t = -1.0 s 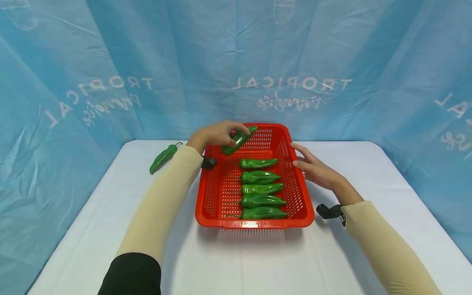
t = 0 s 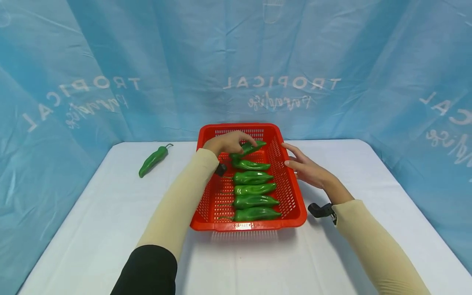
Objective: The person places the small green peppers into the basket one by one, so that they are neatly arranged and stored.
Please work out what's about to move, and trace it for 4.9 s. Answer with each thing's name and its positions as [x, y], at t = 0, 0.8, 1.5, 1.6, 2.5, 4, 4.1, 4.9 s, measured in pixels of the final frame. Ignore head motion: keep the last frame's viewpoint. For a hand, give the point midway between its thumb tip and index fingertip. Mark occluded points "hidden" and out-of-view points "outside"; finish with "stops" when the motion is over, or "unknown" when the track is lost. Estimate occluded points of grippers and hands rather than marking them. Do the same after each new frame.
small green pepper: [248, 149] [248, 159] stops
small green pepper: [153, 161] [153, 161] [153, 161] [153, 161] hidden [155, 162] [155, 163] [161, 169]
left hand: [251, 150] [250, 157] [250, 160] [250, 160] [212, 145] [158, 162] [159, 163] [160, 168]

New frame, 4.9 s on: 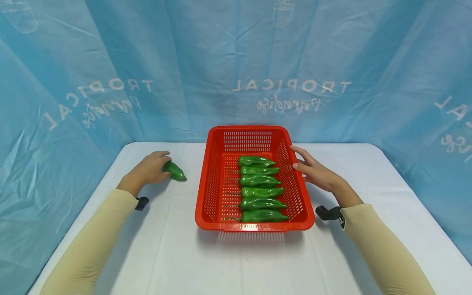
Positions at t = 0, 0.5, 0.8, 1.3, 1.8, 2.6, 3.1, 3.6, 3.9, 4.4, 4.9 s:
small green pepper: [170, 169] [178, 171] [180, 170] [179, 169] [179, 170] [177, 159] [192, 130] [225, 133] [237, 138] [243, 144] [251, 145]
left hand: [170, 167] [177, 175] [178, 172] [178, 170] [182, 173] [179, 160] [194, 133] [226, 135] [239, 139] [246, 144] [253, 146]

